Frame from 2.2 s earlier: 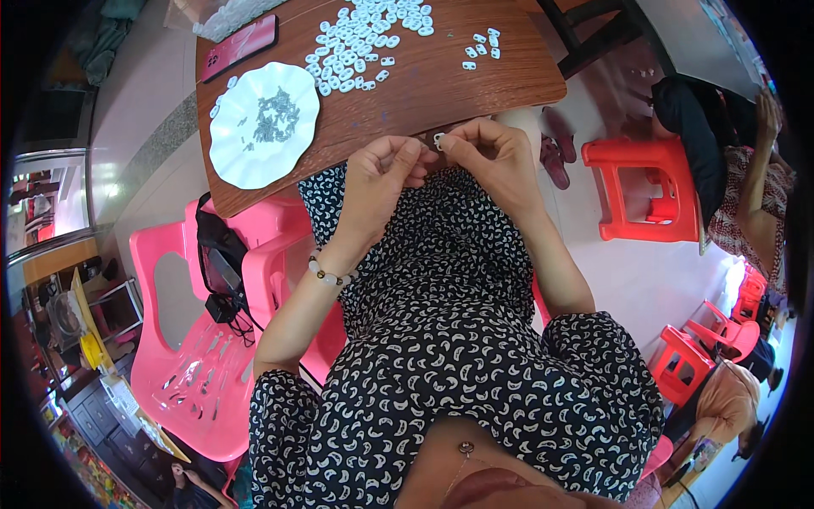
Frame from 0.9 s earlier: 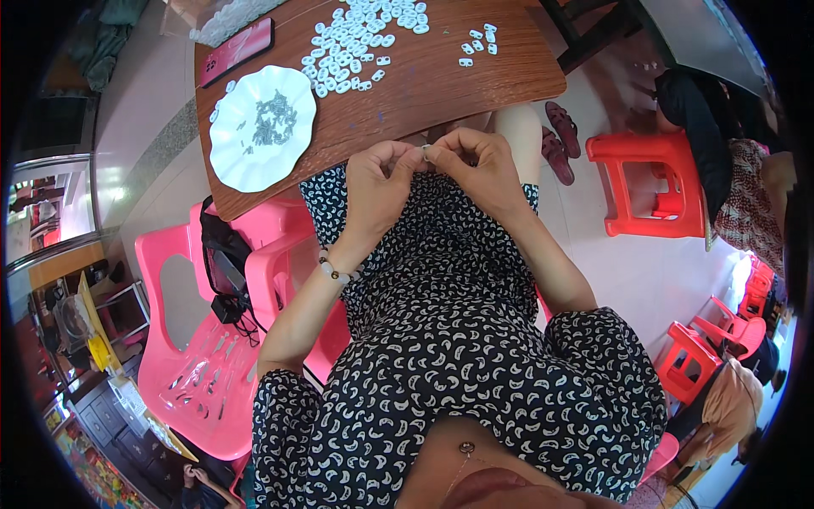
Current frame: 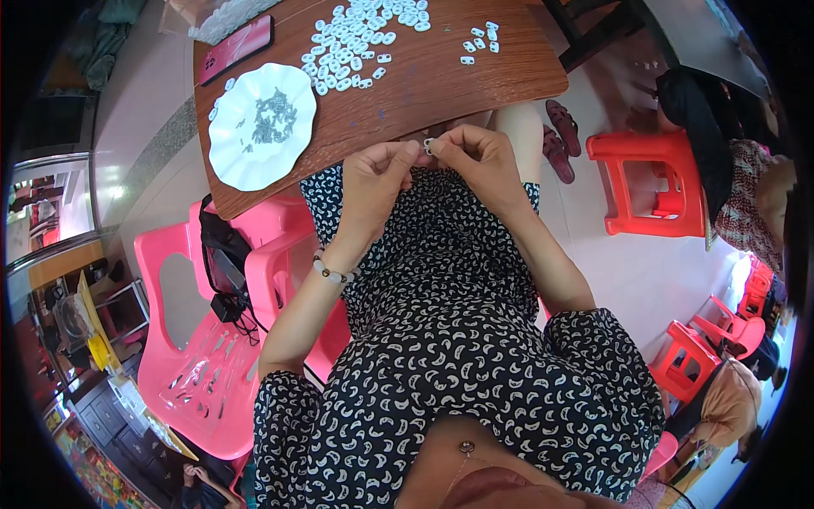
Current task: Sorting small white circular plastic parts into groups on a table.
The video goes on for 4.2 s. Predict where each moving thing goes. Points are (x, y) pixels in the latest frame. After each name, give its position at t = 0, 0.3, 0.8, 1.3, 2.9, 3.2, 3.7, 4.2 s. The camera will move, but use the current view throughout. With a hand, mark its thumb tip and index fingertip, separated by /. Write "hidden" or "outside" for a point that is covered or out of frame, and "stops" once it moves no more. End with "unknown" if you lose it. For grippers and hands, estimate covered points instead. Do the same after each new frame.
small white plastic two-hole insert: (430, 146) (430, 147) (431, 148) (441, 135) (453, 138) (445, 145) (445, 146) (439, 153)
white oval plastic cap: hidden hidden hidden hidden (411, 131) (416, 146) (422, 146) (427, 153)
left hand: (414, 145)/(424, 150) (417, 145)/(427, 150) (418, 145)/(428, 151) (395, 128)/(403, 121) (395, 129)/(413, 128) (400, 144)/(416, 144) (407, 146)/(421, 146) (416, 152)/(429, 153)
right hand: (435, 145)/(433, 151) (435, 147)/(435, 153) (436, 148)/(437, 153) (446, 135)/(445, 140) (461, 138)/(456, 144) (452, 146)/(452, 151) (451, 148)/(452, 153) (442, 156)/(445, 159)

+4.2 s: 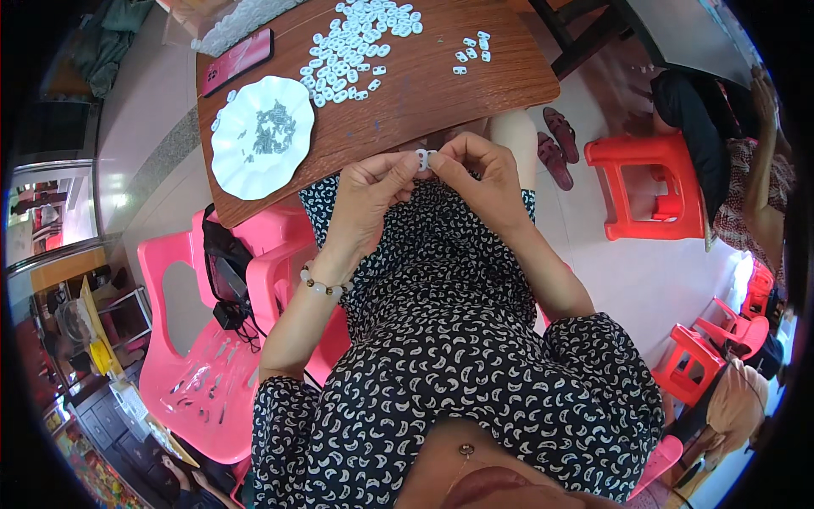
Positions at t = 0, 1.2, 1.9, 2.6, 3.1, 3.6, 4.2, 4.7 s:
small white plastic two-hole insert: (432, 159) (438, 176) (440, 178) (437, 178) (439, 180) (442, 159) hidden hidden
white oval plastic cap: (421, 159) (429, 169) (433, 172) (431, 172) (435, 176) (439, 157) (443, 131) (445, 127)
left hand: (410, 159)/(423, 159) (409, 163)/(431, 180) (416, 166)/(429, 179) (417, 168)/(428, 180) (418, 176)/(430, 187) (424, 159)/(438, 172) (426, 122)/(446, 140) (428, 120)/(444, 136)
right hand: (436, 162)/(439, 165) (442, 184)/(415, 157) (436, 190)/(407, 160) (434, 189)/(408, 152) (431, 192)/(409, 165) (437, 166)/(415, 152) (457, 133)/(428, 110) (452, 129)/(430, 113)

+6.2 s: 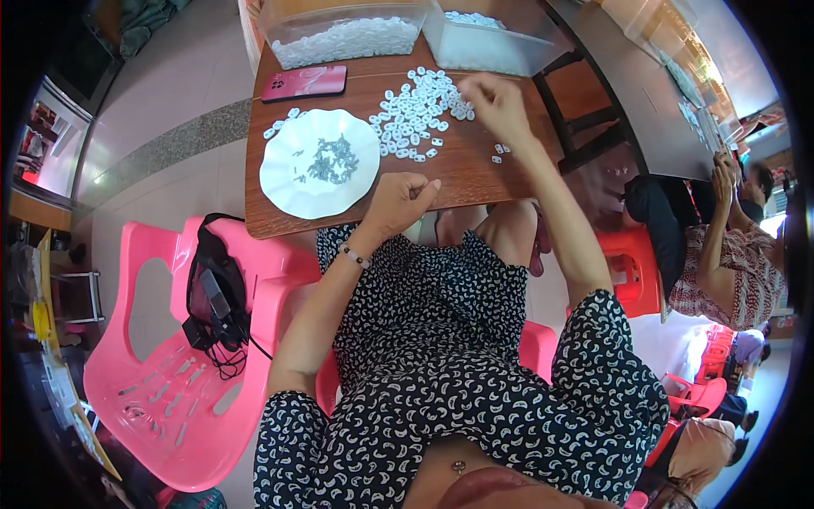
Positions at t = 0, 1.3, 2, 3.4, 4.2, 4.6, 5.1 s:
small white plastic two-hole insert: (438, 141) (464, 165) (460, 172) (442, 202) (440, 214) (442, 212) (445, 207)
left hand: (432, 184)/(412, 201) (435, 189)/(426, 200) (289, 149)/(291, 148) (424, 197)/(422, 196) (433, 206)/(432, 205) (444, 208)/(442, 213) (435, 204)/(437, 207)
right hand: (463, 85)/(460, 87) (466, 164)/(465, 157) (463, 173)/(463, 167) (445, 205)/(441, 193) (443, 213)/(440, 208) (451, 210)/(450, 204) (447, 211)/(442, 200)

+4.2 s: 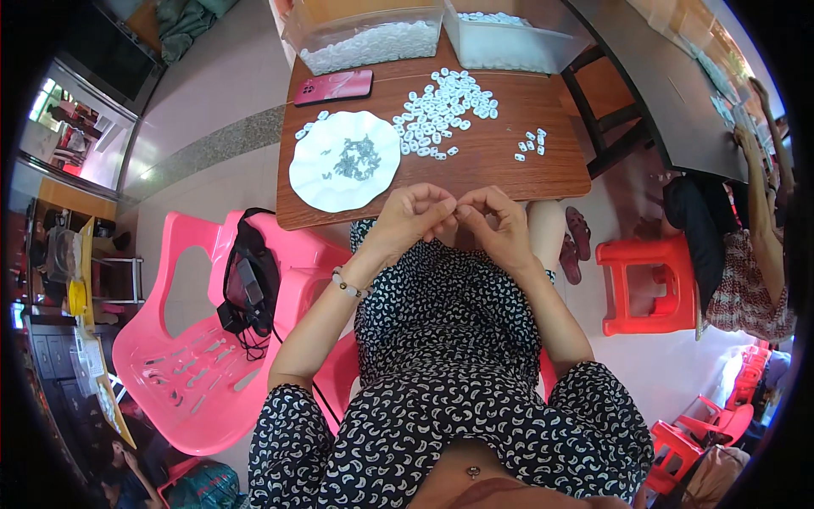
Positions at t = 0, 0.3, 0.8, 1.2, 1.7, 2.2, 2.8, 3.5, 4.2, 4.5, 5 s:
small white plastic two-hole insert: (458, 211) (460, 209) (463, 205) (466, 207) (476, 200) (474, 205) (470, 209) stops
right hand: (463, 211)/(461, 205) (471, 208)/(470, 202) (468, 209)/(463, 198) (470, 209)/(470, 208) (483, 200)/(479, 206) (480, 202)/(481, 210) (475, 207)/(479, 214) (472, 209)/(475, 215) stops

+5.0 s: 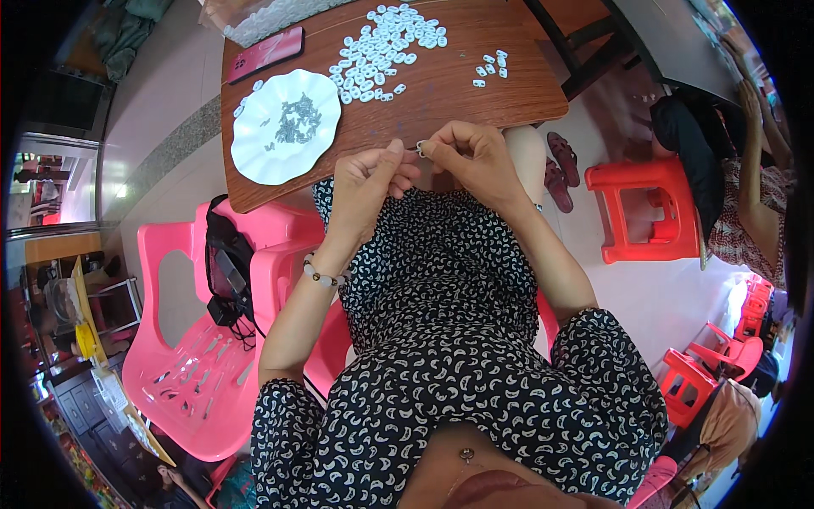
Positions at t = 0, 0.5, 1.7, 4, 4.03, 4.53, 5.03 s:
small white plastic two-hole insert: (421, 149) (421, 150) (447, 123) (435, 136) (435, 136) (430, 143) (436, 154)
left hand: (398, 143)/(415, 160) (406, 148)/(416, 159) (368, 101)/(363, 93) (406, 137)/(415, 135) (406, 137)/(415, 136) (406, 139)/(418, 137) (410, 144)/(422, 151)
right hand: (428, 148)/(428, 155) (427, 148)/(430, 157) (455, 119)/(452, 132) (443, 135)/(448, 142) (443, 135)/(447, 143) (433, 146)/(434, 146) (433, 164)/(411, 130)

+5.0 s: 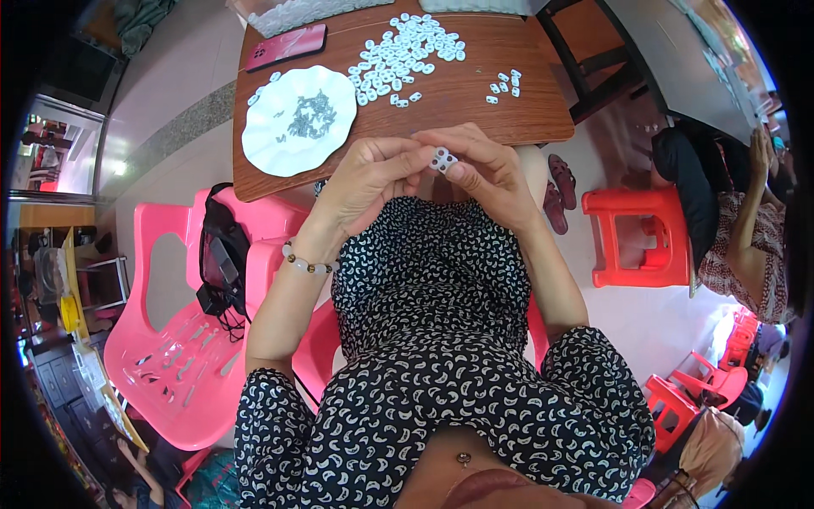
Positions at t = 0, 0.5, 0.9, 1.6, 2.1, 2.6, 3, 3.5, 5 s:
white oval plastic cap: (439, 157) (442, 162) (442, 168) (443, 170) (446, 158) (447, 146) (452, 140) (455, 128) hidden
left hand: (425, 150)/(434, 158) (425, 155)/(438, 172) (429, 161)/(437, 175) (431, 164)/(435, 173) (431, 160)/(438, 169) (431, 137)/(445, 156) (436, 133)/(451, 145) (430, 124)/(443, 140) (413, 132)/(409, 135)
right hand: (445, 171)/(427, 137) (440, 179)/(429, 147) (437, 185)/(419, 149) (439, 185)/(421, 153) (437, 172)/(423, 149) (461, 153)/(429, 126) (465, 145)/(437, 124) (453, 131)/(441, 116) (423, 103)/(421, 94)

